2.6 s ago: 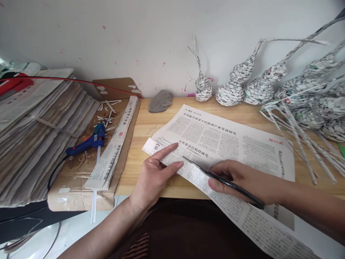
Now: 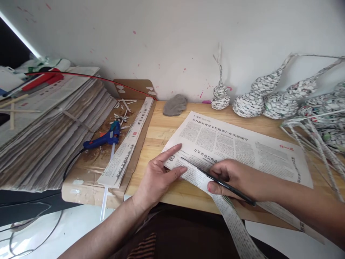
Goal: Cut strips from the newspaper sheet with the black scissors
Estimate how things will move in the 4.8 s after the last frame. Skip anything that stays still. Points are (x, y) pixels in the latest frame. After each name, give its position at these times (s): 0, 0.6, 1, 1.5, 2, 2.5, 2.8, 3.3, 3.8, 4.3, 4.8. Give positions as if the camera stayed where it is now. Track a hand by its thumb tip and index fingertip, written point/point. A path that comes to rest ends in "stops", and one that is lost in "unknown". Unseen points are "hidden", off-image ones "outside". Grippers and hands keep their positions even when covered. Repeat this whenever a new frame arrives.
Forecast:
black scissors: (212, 178) (208, 176) (204, 174) (199, 174) (191, 169) (181, 169) (222, 170) (254, 149) (225, 200) (219, 217) (227, 219)
long newspaper strip: (225, 209) (226, 208) (225, 206) (220, 204) (217, 201) (229, 207) (212, 221) (203, 204) (191, 214) (169, 208) (174, 184)
left hand: (189, 168)/(181, 146) (188, 168)/(180, 146) (179, 164)/(174, 144) (178, 166)/(173, 143) (175, 167)/(170, 140) (166, 170)/(151, 138) (157, 175)/(154, 155) (150, 164)/(143, 143) (149, 164)/(145, 142) (58, 198)/(136, 136) (187, 197)/(184, 172)
right hand: (202, 191)/(222, 188) (198, 186)/(219, 184) (194, 186)/(217, 181) (189, 186)/(209, 181) (182, 181)/(201, 177) (171, 181)/(189, 180) (217, 177)/(233, 180) (264, 159)/(264, 158) (210, 219)/(210, 205) (200, 247)/(209, 232) (205, 234)/(204, 226)

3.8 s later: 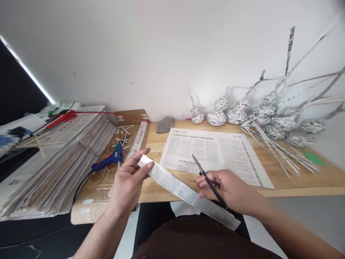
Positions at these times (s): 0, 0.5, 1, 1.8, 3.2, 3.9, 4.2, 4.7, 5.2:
black scissors: (208, 180) (204, 190) (209, 190) (203, 185) (181, 151) (189, 146) (194, 142) (194, 139) (193, 142)
long newspaper strip: (186, 193) (169, 182) (171, 170) (175, 153) (168, 145) (171, 130) (180, 111) (184, 123) (171, 122)
left hand: (153, 163)/(148, 150) (121, 164)/(145, 142) (179, 174)/(177, 164) (173, 134)/(169, 128) (165, 134)/(160, 129) (180, 130)/(172, 122) (189, 118)/(182, 107) (192, 134)/(190, 138) (177, 122)/(177, 125)
right hand: (199, 194)/(200, 189) (194, 211)/(202, 207) (195, 200)/(198, 205) (193, 193)/(202, 198) (175, 159)/(184, 159) (180, 150)/(186, 153) (184, 144)/(189, 148) (185, 142)/(190, 146) (185, 141)/(187, 153)

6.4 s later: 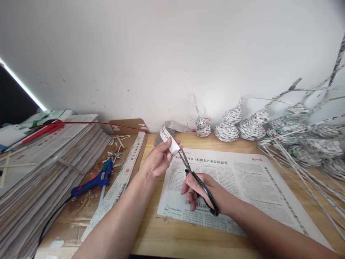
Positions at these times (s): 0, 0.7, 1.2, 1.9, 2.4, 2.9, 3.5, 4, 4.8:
black scissors: (192, 174) (197, 171) (199, 169) (195, 169) (198, 169) (196, 172) (196, 169) (199, 168) (199, 167)
long newspaper strip: (168, 138) (173, 139) (175, 141) (173, 143) (177, 144) (174, 145) (174, 143) (178, 147) (181, 151)
left hand: (170, 140)/(173, 140) (181, 147)/(181, 145) (189, 153)/(183, 147) (175, 139)/(179, 143) (182, 144)/(185, 147) (176, 143)/(178, 144) (174, 141)/(177, 143) (184, 149)/(187, 150) (183, 148)/(185, 150)
right hand: (186, 174)/(184, 194) (196, 164)/(187, 188) (200, 159)/(189, 185) (192, 165)/(198, 188) (197, 161)/(191, 186) (190, 166)/(197, 189) (192, 164)/(192, 188) (195, 162)/(192, 187) (194, 162)/(195, 189)

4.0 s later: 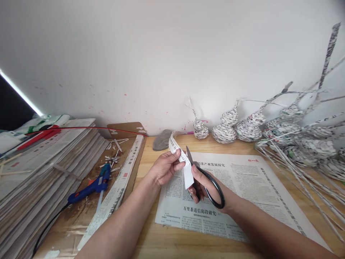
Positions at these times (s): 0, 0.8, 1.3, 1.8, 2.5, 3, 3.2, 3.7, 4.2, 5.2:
long newspaper strip: (176, 150) (179, 154) (179, 156) (184, 161) (184, 165) (187, 168) (187, 168) (184, 171) (180, 161) (191, 181)
left hand: (182, 152)/(185, 153) (181, 151)/(183, 153) (179, 148)/(179, 149) (186, 152)/(183, 152) (182, 148)/(181, 151) (183, 151)/(183, 153) (183, 151)/(182, 152) (177, 144)/(179, 149) (177, 146)/(180, 149) (182, 149)/(183, 150)

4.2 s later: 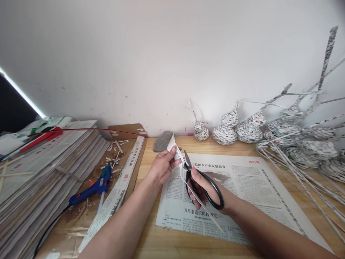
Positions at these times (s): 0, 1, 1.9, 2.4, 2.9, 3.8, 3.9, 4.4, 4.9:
long newspaper strip: (181, 163) (192, 183) (193, 188) (190, 189) (195, 196) (192, 201) (190, 202) (188, 202) (187, 203)
left hand: (177, 147)/(180, 150) (182, 150)/(183, 152) (185, 153)/(185, 156) (177, 146)/(179, 151) (186, 154)/(185, 155) (183, 151)/(184, 153) (179, 148)/(182, 151) (184, 152)/(184, 154) (188, 155)/(187, 158)
right hand: (191, 168)/(190, 193) (189, 169)/(194, 187) (192, 167)/(193, 185) (188, 171)/(196, 193) (192, 168)/(198, 190) (191, 170)/(196, 192) (190, 171)/(196, 192) (193, 168)/(196, 192) (194, 165)/(191, 189)

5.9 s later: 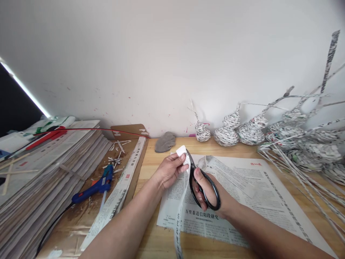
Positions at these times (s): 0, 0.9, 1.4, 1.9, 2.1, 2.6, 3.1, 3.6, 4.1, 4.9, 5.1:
black scissors: (197, 173) (214, 161) (219, 155) (215, 155) (213, 156) (207, 158) (208, 160) (210, 157) (213, 150) (195, 159) (209, 159)
newspaper sheet: (230, 193) (230, 193) (230, 193) (230, 193) (230, 193) (230, 193) (230, 193) (230, 193) (230, 193) (197, 213) (189, 214)
long newspaper strip: (180, 206) (196, 201) (178, 186) (109, 107) (108, 142) (125, 175) (117, 189) stops
left hand: (188, 155)/(186, 156) (191, 158)/(190, 159) (148, 115)/(149, 118) (53, 60)/(61, 68) (70, 121)/(79, 124) (74, 193)/(111, 200) (97, 183)/(121, 192) (158, 227)/(163, 214) outside/(197, 220) outside/(185, 237) outside/(180, 239)
right hand: (194, 167)/(196, 191) (212, 159)/(208, 175) (215, 147)/(211, 165) (208, 149)/(209, 166) (206, 150)/(207, 167) (200, 155)/(204, 169) (200, 156)/(204, 170) (201, 155)/(205, 168) (207, 151)/(209, 149) (187, 163)/(190, 158) (206, 166)/(208, 161)

